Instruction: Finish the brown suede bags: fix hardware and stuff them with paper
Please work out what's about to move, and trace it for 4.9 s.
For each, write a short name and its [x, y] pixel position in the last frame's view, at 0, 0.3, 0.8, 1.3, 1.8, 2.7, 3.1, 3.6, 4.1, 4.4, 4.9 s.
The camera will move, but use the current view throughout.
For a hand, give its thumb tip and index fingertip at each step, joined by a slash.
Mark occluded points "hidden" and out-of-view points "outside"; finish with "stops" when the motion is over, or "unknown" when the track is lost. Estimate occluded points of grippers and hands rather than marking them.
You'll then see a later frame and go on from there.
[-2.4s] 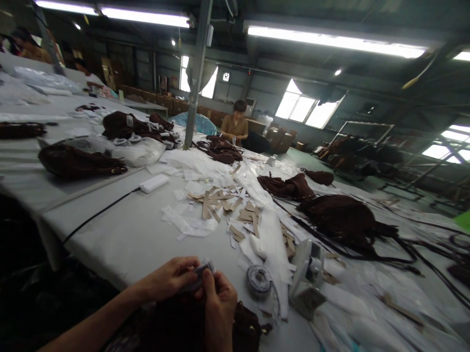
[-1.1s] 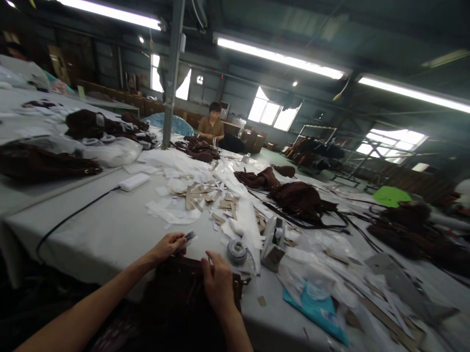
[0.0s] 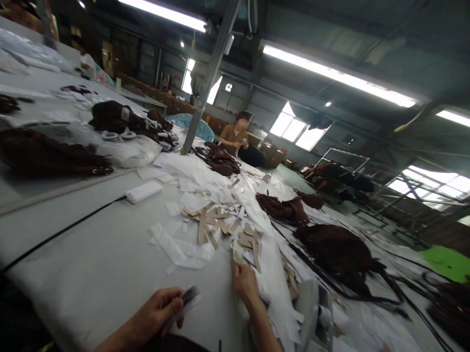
paper-wrapped coiled strap: [187, 298] [185, 300] [185, 302] [179, 301] [182, 305] [187, 308] [190, 309] [188, 313] [192, 308] stops
cardboard strip with white side: [236, 258] [224, 261] [208, 299] [210, 286] [206, 291] stops
left hand: [187, 298]/[186, 311] [185, 300]/[185, 312] [184, 304]/[182, 313] [178, 293]/[176, 314] [182, 302]/[179, 319] [186, 308]/[183, 315] [188, 312]/[185, 319] [188, 314]/[185, 319] [193, 316]/[196, 308] [190, 317]/[193, 312] [193, 322]/[199, 306]
right hand: [233, 265]/[234, 274] [241, 280]/[238, 289] [226, 324]/[222, 327] [222, 305]/[219, 313] [221, 313]/[212, 312] [196, 311]/[188, 325] [200, 314]/[191, 327] [198, 310]/[195, 333] [195, 309]/[188, 305] [196, 312]/[187, 310] [199, 311]/[188, 306]

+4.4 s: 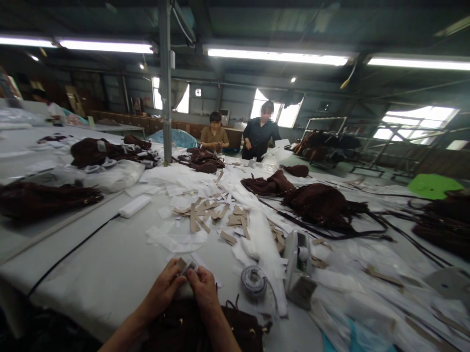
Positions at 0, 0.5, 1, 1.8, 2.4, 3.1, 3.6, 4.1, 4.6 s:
paper-wrapped coiled strap: [187, 272] [187, 270] [182, 267] [182, 268] [191, 275] [193, 280] [186, 281] [184, 283] [181, 283]
left hand: [185, 275]/[189, 274] [186, 276]/[192, 268] [182, 266]/[186, 267] [183, 266]/[183, 272] [191, 277]/[193, 278] [192, 294]/[200, 286] [190, 292]/[186, 271] [186, 297]/[186, 273] [185, 295]/[184, 270]
right hand: [188, 269]/[184, 273] [189, 267]/[184, 271] [189, 265]/[188, 279] [188, 274]/[189, 271] [194, 277]/[190, 282] [191, 285]/[192, 273] [189, 278]/[190, 284] [192, 282]/[182, 280] [190, 281]/[186, 286]

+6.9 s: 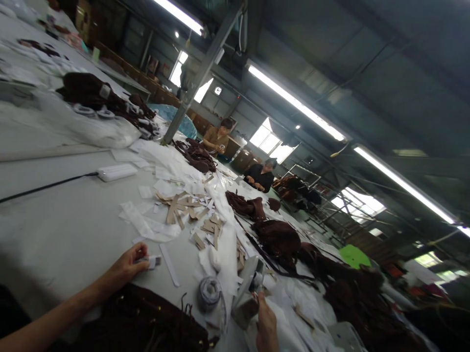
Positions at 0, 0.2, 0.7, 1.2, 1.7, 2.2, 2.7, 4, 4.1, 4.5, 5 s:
paper-wrapped coiled strap: [149, 262] [149, 262] [148, 261] [153, 259] [156, 256] [155, 256] [154, 252] [156, 250] [157, 250] [160, 259] [149, 246]
left hand: [150, 260]/[146, 254] [150, 260]/[146, 254] [149, 260]/[145, 254] [150, 258]/[146, 253] [150, 257]/[146, 251] [151, 254]/[145, 251] [146, 246]/[139, 245] [148, 249]/[146, 247] [150, 250]/[147, 247] [155, 256]/[152, 241] [152, 246]/[151, 238]
right hand: [259, 287]/[251, 294] [263, 291]/[258, 296] [247, 307]/[241, 322] [197, 291]/[194, 300] [154, 255]/[149, 270] [152, 251]/[150, 272] [147, 257]/[146, 267] [155, 250]/[152, 258] [156, 252]/[151, 259] [154, 253]/[141, 268] [188, 286]/[184, 289]

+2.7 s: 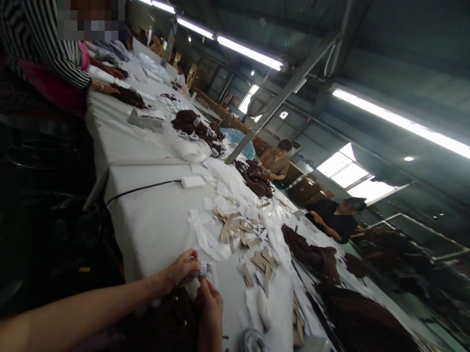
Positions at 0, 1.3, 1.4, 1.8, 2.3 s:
paper-wrapped coiled strap: [203, 271] [205, 270] [206, 270] [207, 282] [200, 263]
left hand: [203, 265]/[196, 260] [204, 269]/[202, 266] [206, 270]/[203, 266] [209, 281]/[208, 261] [207, 267]/[206, 256]
right hand: [202, 277]/[198, 287] [209, 273]/[203, 280] [210, 276]/[203, 281] [209, 276]/[195, 286] [236, 340]/[228, 339]

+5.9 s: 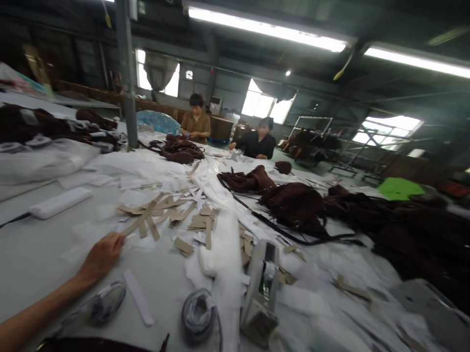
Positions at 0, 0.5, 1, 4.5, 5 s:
left hand: [127, 237]/[126, 244] [129, 242]/[130, 237] [134, 243]/[132, 242] outside outside

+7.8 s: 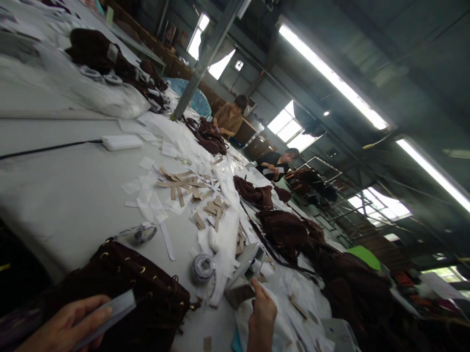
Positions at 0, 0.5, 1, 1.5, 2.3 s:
left hand: [116, 304]/[114, 315] [118, 303]/[113, 317] [118, 308]/[119, 314] [116, 315]/[131, 293] [116, 298]/[128, 290]
right hand: [254, 276]/[251, 281] [240, 302]/[233, 315] [130, 309]/[123, 332] [132, 292]/[128, 324] [130, 306]/[121, 335]

